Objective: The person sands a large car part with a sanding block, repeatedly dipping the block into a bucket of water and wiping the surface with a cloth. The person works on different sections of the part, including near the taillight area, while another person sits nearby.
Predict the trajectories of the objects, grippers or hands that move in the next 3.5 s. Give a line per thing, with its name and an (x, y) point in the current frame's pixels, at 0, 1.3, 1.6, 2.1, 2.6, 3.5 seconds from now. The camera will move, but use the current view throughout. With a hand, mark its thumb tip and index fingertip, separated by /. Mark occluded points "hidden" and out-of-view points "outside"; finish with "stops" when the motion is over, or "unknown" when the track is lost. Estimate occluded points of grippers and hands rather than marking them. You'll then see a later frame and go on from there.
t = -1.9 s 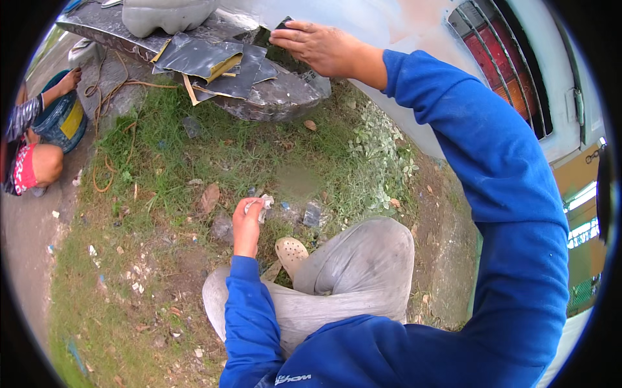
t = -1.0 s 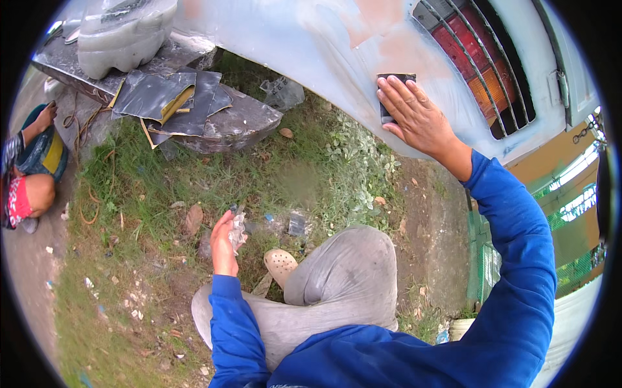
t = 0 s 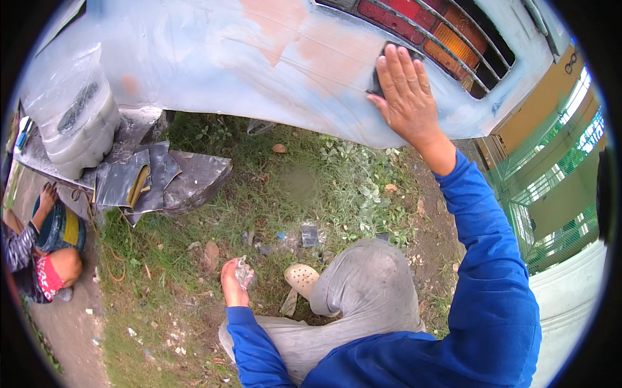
black sanding block: (78, 107) (78, 107) (78, 107) (78, 107) (78, 107) (79, 26)
small dark sandpaper piece: (394, 66) (246, 231) (239, 242) (244, 309) (49, 93) (71, 24)
crumpled grey-white cloth: (244, 274) (252, 269) (264, 268) (292, 298) (374, 269) (429, 226)
left hand: (233, 261)/(236, 258) (239, 250)/(241, 247) (239, 242)/(246, 240) (250, 316)/(253, 307) (36, 100)/(43, 104) unknown
right hand: (370, 96)/(379, 56) (245, 226)/(243, 218) (252, 258)/(243, 253) (267, 296)/(271, 301) (360, 261)/(348, 272) (277, 44)/(229, 106)

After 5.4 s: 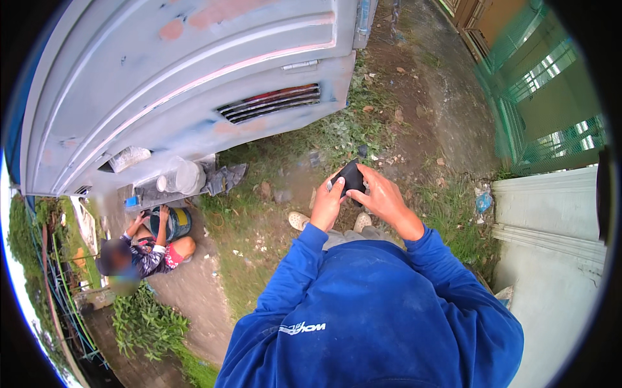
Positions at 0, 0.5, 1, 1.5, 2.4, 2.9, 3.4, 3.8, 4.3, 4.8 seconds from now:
black sanding block: (351, 179) (306, 189) (185, 173) (211, 156) (262, 128) (259, 132) (259, 134) (269, 123) (259, 131) (265, 126)
small dark sandpaper piece: (349, 178) (300, 186) (182, 173) (207, 157) (254, 132) (251, 134) (252, 136) (259, 126) (251, 135) (257, 128)
crumpled grey-white cloth: hidden hidden (322, 189) (345, 166) outside hidden hidden hidden hidden hidden
left hand: (343, 178)/(346, 171) (295, 182)/(299, 179) (185, 169)/(179, 173) (195, 165)/(195, 169) (251, 132)/(250, 136) (248, 135)/(247, 139) (250, 136)/(248, 138) (258, 126)/(256, 131) (249, 133)/(249, 138) (254, 128)/(253, 133)
right hand: (351, 194)/(360, 164) (314, 198)/(308, 175) (305, 174)/(309, 174) (344, 161)/(342, 146) outside unknown

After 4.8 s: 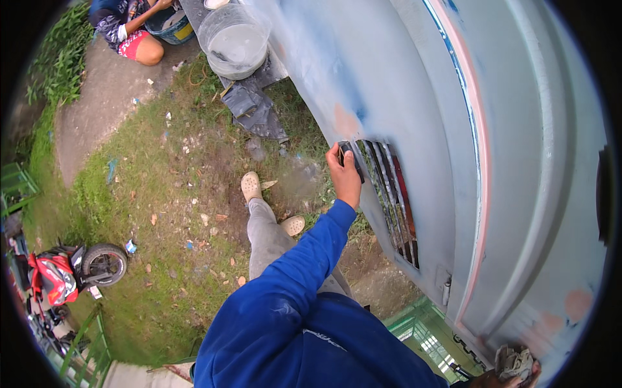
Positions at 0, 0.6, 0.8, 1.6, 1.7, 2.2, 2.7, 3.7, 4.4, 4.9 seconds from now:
black sanding block: (352, 162) (348, 155) (345, 148) (335, 129) (324, 116) (353, 134) (329, 118) (345, 135) (347, 142) (351, 139)
small dark sandpaper piece: (347, 153) (342, 146) (339, 139) (333, 121) (320, 108) (350, 126) (324, 108) (341, 129) (335, 122) (337, 117)
left hand: (348, 152)/(338, 143) (340, 144)/(331, 136) (336, 138)/(328, 131) (334, 124)/(323, 114) (322, 107)/(314, 101) (351, 131)/(339, 118) (322, 108)/(315, 97) (342, 127)/(327, 114) (336, 116)/(324, 114) (338, 114)/(324, 112)

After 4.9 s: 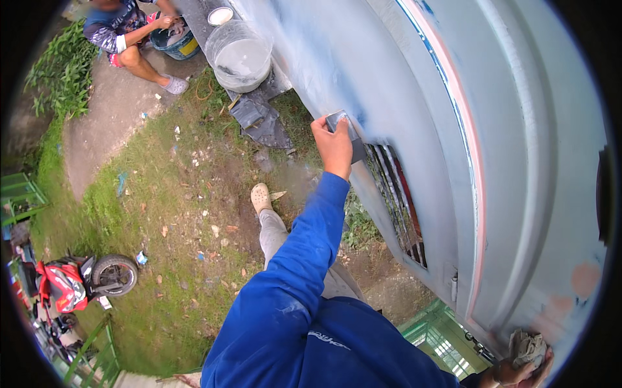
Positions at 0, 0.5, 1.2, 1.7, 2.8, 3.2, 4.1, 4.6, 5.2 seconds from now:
black sanding block: (355, 146) (360, 153) (336, 130) (344, 144) (342, 157) (343, 157) (375, 211) (273, 234) (206, 182)
small dark sandpaper piece: (341, 125) (346, 131) (330, 120) (336, 134) (329, 143) (329, 143) (368, 195) (271, 217) (199, 169)
crumpled grey-white cloth: (528, 349) (528, 348) (528, 351) (529, 349) (531, 345) (531, 346) (528, 348) (412, 285) (259, 56)
left hand: (341, 123)/(328, 121) (344, 125)/(330, 121) (335, 119)/(319, 113) (341, 133)/(326, 127) (338, 143)/(326, 142) (333, 140)/(322, 140) (371, 193)/(360, 186) (273, 214)/(271, 205) (194, 170)/(197, 159)

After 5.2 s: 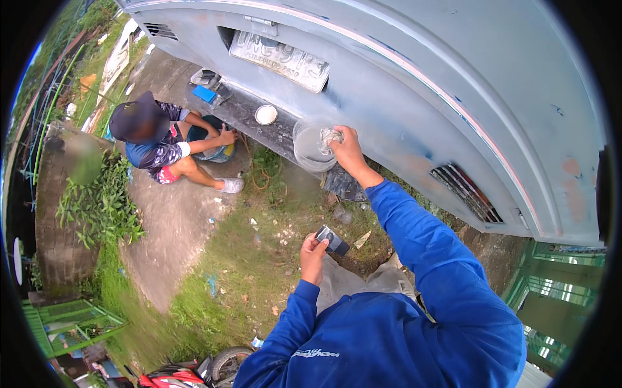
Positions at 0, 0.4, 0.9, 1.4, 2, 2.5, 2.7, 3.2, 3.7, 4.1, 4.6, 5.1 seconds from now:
black sanding block: (337, 244) (322, 225) (373, 232) (382, 226) (372, 202) (373, 201) (372, 202) (372, 207) (373, 196) (371, 198) (373, 197) (412, 212)
small dark sandpaper piece: (328, 238) (313, 216) (364, 227) (365, 214) (367, 200) (367, 199) (366, 199) (370, 204) (372, 195) (370, 197) (373, 197) (413, 208)
crumpled grey-white cloth: (330, 139) (319, 147) stops
left hand: (325, 240)/(321, 232) (308, 216)/(306, 211) (358, 224)/(357, 221) (360, 214)/(361, 211) (362, 195)/(363, 194) (362, 195)/(363, 196) (361, 194)/(362, 195) (363, 203)/(371, 200) (356, 189)/(355, 187) (363, 193)/(365, 191) (363, 194)/(367, 192) (378, 213)/(380, 206)
right hand: (331, 142)/(336, 128) (328, 190)/(329, 178) (373, 230)/(372, 231) (386, 219)/(388, 214) (370, 195)/(370, 198) (370, 196)/(371, 199) (369, 196)/(368, 199) (373, 197)/(369, 198) (371, 197)/(376, 191) (369, 198)/(375, 193) (369, 198)/(374, 191) (409, 210)/(418, 204)

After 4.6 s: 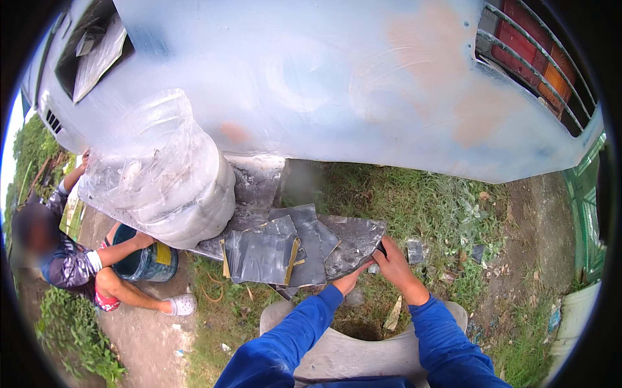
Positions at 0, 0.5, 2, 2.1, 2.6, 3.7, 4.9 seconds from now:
black sanding block: (380, 248) (468, 226) (335, 186) (331, 193) (428, 213) (348, 293) (395, 6)
small dark sandpaper piece: (379, 248) (466, 218) (334, 169) (329, 176) (432, 203) hidden (390, 4)
clear plastic water container: (160, 173) (160, 173) (122, 250) (107, 311) (227, 313) (265, 297) (257, 302)
left hand: (361, 252)/(367, 245) (400, 267)/(398, 255) (88, 256)/(96, 246) (72, 323)/(77, 313) (233, 323)/(234, 316) (271, 317)/(267, 308) (170, 181)/(171, 160)
right hand: (374, 253)/(377, 236) (462, 226)/(471, 204) (331, 165)/(327, 150) (329, 170)/(323, 156) (449, 198)/(429, 177) (316, 300)/(311, 291) (424, 32)/(413, 2)

